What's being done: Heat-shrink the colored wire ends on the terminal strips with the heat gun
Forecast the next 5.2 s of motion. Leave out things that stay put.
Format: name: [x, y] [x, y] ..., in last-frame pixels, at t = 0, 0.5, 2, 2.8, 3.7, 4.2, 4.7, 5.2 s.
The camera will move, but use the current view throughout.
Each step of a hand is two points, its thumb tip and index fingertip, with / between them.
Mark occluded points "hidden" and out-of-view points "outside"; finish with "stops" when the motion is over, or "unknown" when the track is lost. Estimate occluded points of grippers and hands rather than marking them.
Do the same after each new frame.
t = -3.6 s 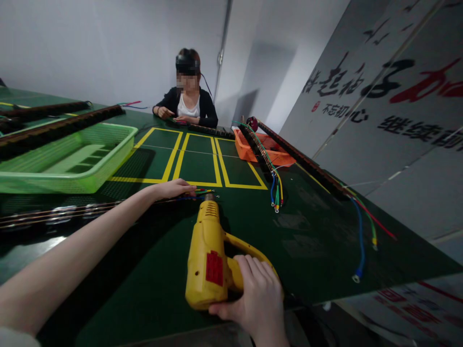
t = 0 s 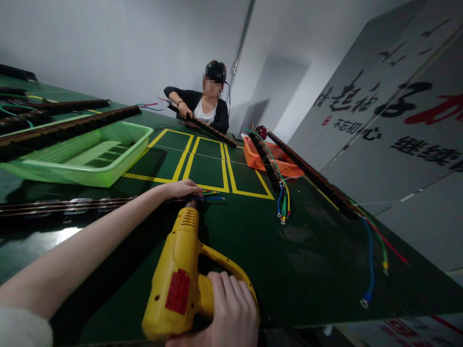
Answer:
yellow heat gun: [176, 273] [202, 256] [185, 266] [212, 247] [184, 268] [218, 246] [204, 253] [178, 269]
left hand: [204, 191]/[199, 199] [203, 190]/[200, 198] [204, 189]/[200, 197] [203, 189]/[200, 198] [204, 189]/[201, 197] [203, 189]/[202, 198] [205, 190]/[203, 198] [206, 190]/[206, 192]
right hand: outside/[207, 277] [198, 310]/[229, 263] [180, 336]/[214, 271] [207, 287]/[235, 257] [176, 338]/[213, 271] [215, 283]/[242, 255] [197, 301]/[228, 263] outside/[209, 271]

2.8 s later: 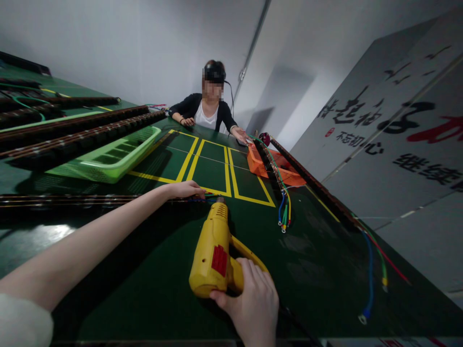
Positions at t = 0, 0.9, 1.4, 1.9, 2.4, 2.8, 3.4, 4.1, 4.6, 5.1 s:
yellow heat gun: [213, 251] [186, 270] [219, 250] [206, 256] [180, 271] [180, 271] [180, 275] [214, 261] [217, 259] [181, 265]
long dark terminal strip with colored wires: [90, 201] [89, 202] [86, 202] [89, 202] [89, 201] [85, 203] [83, 204] [81, 205] [85, 204] [87, 205]
right hand: [207, 292]/[235, 263] [177, 341]/[214, 275] [215, 288]/[242, 261] [197, 305]/[229, 268] outside/[209, 275] outside/[207, 248] [175, 315]/[207, 255] [199, 317]/[235, 251] [202, 306]/[238, 250] [152, 331]/[207, 253]

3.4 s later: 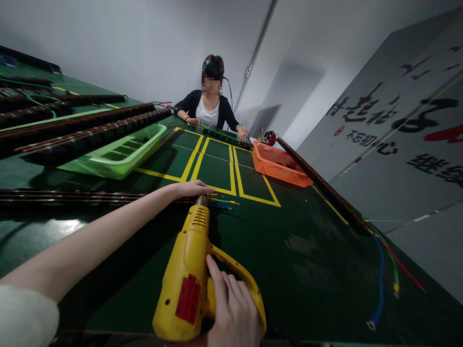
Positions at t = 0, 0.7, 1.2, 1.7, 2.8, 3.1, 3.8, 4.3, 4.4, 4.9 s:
yellow heat gun: [186, 273] [220, 260] [223, 258] [187, 263] [219, 251] [199, 256] [208, 255] [224, 249] [223, 249] [185, 263]
right hand: [180, 312]/[212, 253] [204, 315]/[240, 251] [207, 304]/[244, 250] [159, 326]/[213, 252] [202, 293]/[239, 244] [175, 314]/[221, 248] [190, 310]/[230, 245] [208, 290]/[244, 243] [206, 289]/[243, 243] [158, 330]/[211, 251]

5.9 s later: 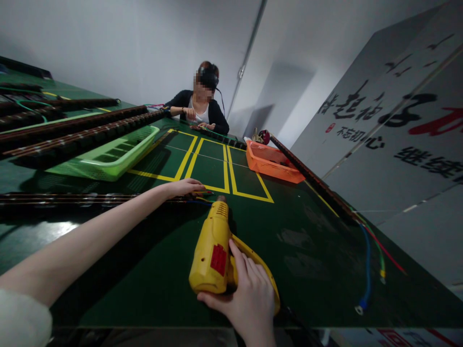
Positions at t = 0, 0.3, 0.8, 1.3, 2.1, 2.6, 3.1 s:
yellow heat gun: [213, 249] [201, 248] [160, 256] [197, 246] [164, 254] [181, 248] [189, 261]
left hand: [207, 188]/[206, 192] [207, 180]/[208, 190] [205, 174]/[210, 192] stops
right hand: [197, 294]/[233, 240] [182, 296]/[223, 241] [138, 312]/[188, 243] [178, 294]/[215, 252] [131, 320]/[186, 258] [157, 303]/[201, 253] [167, 321]/[209, 262]

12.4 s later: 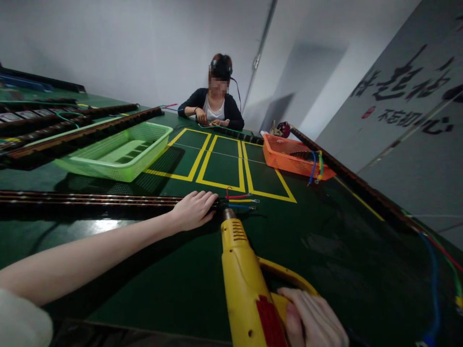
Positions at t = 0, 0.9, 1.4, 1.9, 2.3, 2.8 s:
yellow heat gun: [247, 284] [252, 285] [266, 285] [271, 281] [249, 273] [254, 277]
long dark terminal strip with colored wires: [109, 201] [117, 201] [117, 203] [124, 202] [125, 201] [130, 203]
left hand: [216, 211]/[217, 197] [209, 213]/[229, 203] stops
right hand: [287, 306]/[278, 294] [289, 309]/[281, 296] [307, 304]/[297, 294] [306, 297]/[292, 284] [281, 293]/[272, 281] [290, 294]/[277, 285]

